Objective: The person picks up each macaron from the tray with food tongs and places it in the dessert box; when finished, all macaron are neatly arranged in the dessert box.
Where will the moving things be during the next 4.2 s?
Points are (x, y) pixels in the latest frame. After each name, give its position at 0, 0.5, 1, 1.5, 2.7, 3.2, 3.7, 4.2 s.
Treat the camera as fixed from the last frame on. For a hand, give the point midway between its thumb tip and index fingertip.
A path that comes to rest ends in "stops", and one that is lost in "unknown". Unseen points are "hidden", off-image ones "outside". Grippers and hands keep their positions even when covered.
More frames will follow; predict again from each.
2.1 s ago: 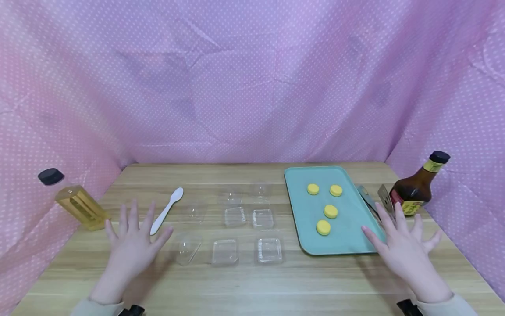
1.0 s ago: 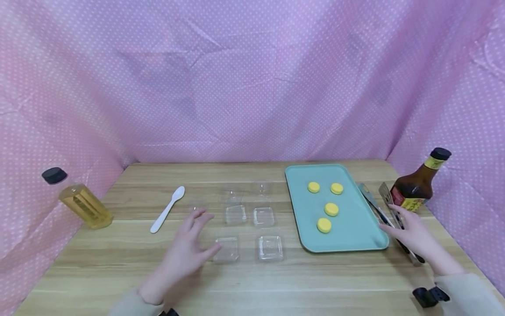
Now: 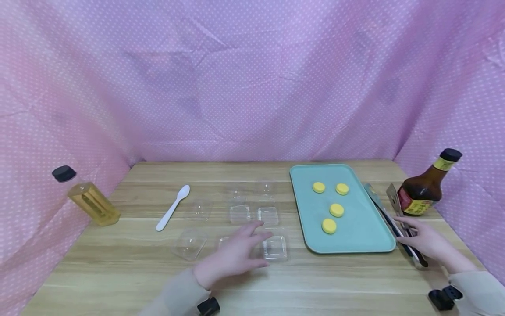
metal food tongs: (399, 225) (404, 227) (408, 224) (404, 214) (370, 221) (369, 229) (371, 232) (371, 233)
right hand: (398, 229) (405, 228) (412, 222) (413, 218) (383, 230) (381, 236) stops

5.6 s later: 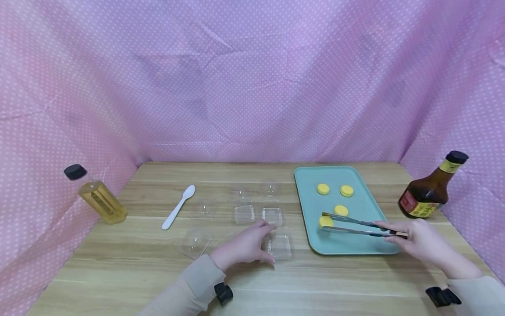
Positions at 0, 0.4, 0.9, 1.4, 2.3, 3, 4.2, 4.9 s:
metal food tongs: (366, 227) (354, 229) (332, 232) (318, 237) (313, 236) (322, 236) (337, 236) (348, 225)
yellow macaron: (326, 222) (313, 225) (293, 232) (282, 238) (279, 239) stops
left hand: (275, 246) (276, 246) (275, 246) (275, 246) (275, 247) (276, 241) (268, 212) (267, 213)
right hand: (381, 234) (369, 235) (346, 237) (333, 240) (329, 239) (337, 239) (351, 240) (362, 231)

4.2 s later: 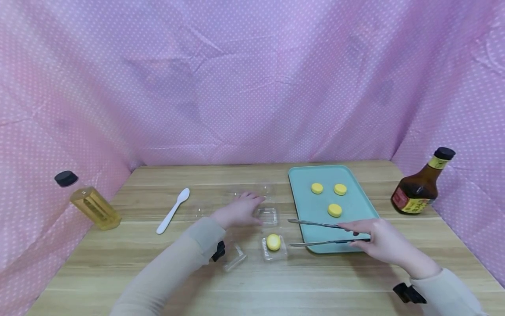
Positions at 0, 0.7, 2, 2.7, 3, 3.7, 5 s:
metal food tongs: (330, 234) (341, 223) (368, 216) (369, 217) (369, 216) (361, 215) (322, 210)
yellow macaron: (335, 210) (335, 210) (335, 210) (334, 210) (334, 210) (327, 208) (289, 205)
right hand: (344, 238) (354, 228) (383, 222) (384, 224) (384, 223) (378, 222) (337, 215)

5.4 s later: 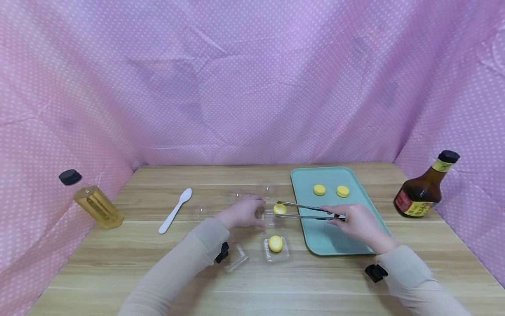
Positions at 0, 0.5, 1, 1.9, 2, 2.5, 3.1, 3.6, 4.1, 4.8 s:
metal food tongs: (312, 212) (301, 211) (299, 211) (308, 211) (309, 211) (313, 211) (320, 208) (331, 195) (341, 191) (342, 195)
yellow macaron: (280, 209) (273, 210) (272, 212) stops
left hand: (265, 216) (265, 216) (265, 217) (267, 214) (267, 211) (247, 205) (239, 213) stops
right hand: (324, 217) (317, 216) (314, 215) (320, 217) (320, 216) (325, 216) (332, 215) (345, 204) (356, 199) (358, 202)

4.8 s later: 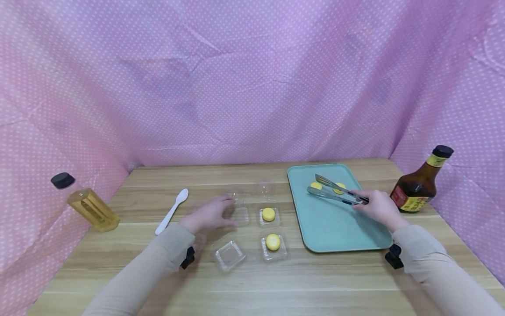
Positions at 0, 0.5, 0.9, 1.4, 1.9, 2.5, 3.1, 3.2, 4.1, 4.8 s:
metal food tongs: (339, 192) (339, 193) (339, 193) (336, 193) (318, 197) (292, 204) (271, 211) (269, 211) (266, 210) (276, 213)
yellow macaron: (316, 186) (317, 185) (317, 185) (313, 186) (289, 190) (263, 198) (246, 209) stops
right hand: (354, 199) (353, 202) (353, 201) (350, 199) (331, 203) (304, 210) (285, 215) (283, 215) (279, 214) (286, 216)

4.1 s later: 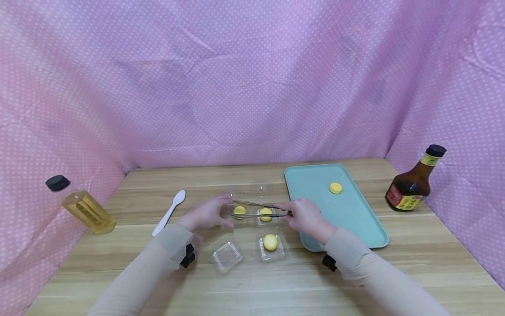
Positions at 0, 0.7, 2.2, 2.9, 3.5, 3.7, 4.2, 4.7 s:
metal food tongs: (263, 211) (273, 213) (325, 195) (351, 193) (359, 196) stops
left hand: (231, 215) (232, 215) (219, 256) (218, 253) stops
right hand: (276, 214) (283, 216) (338, 205) (365, 204) (375, 205) stops

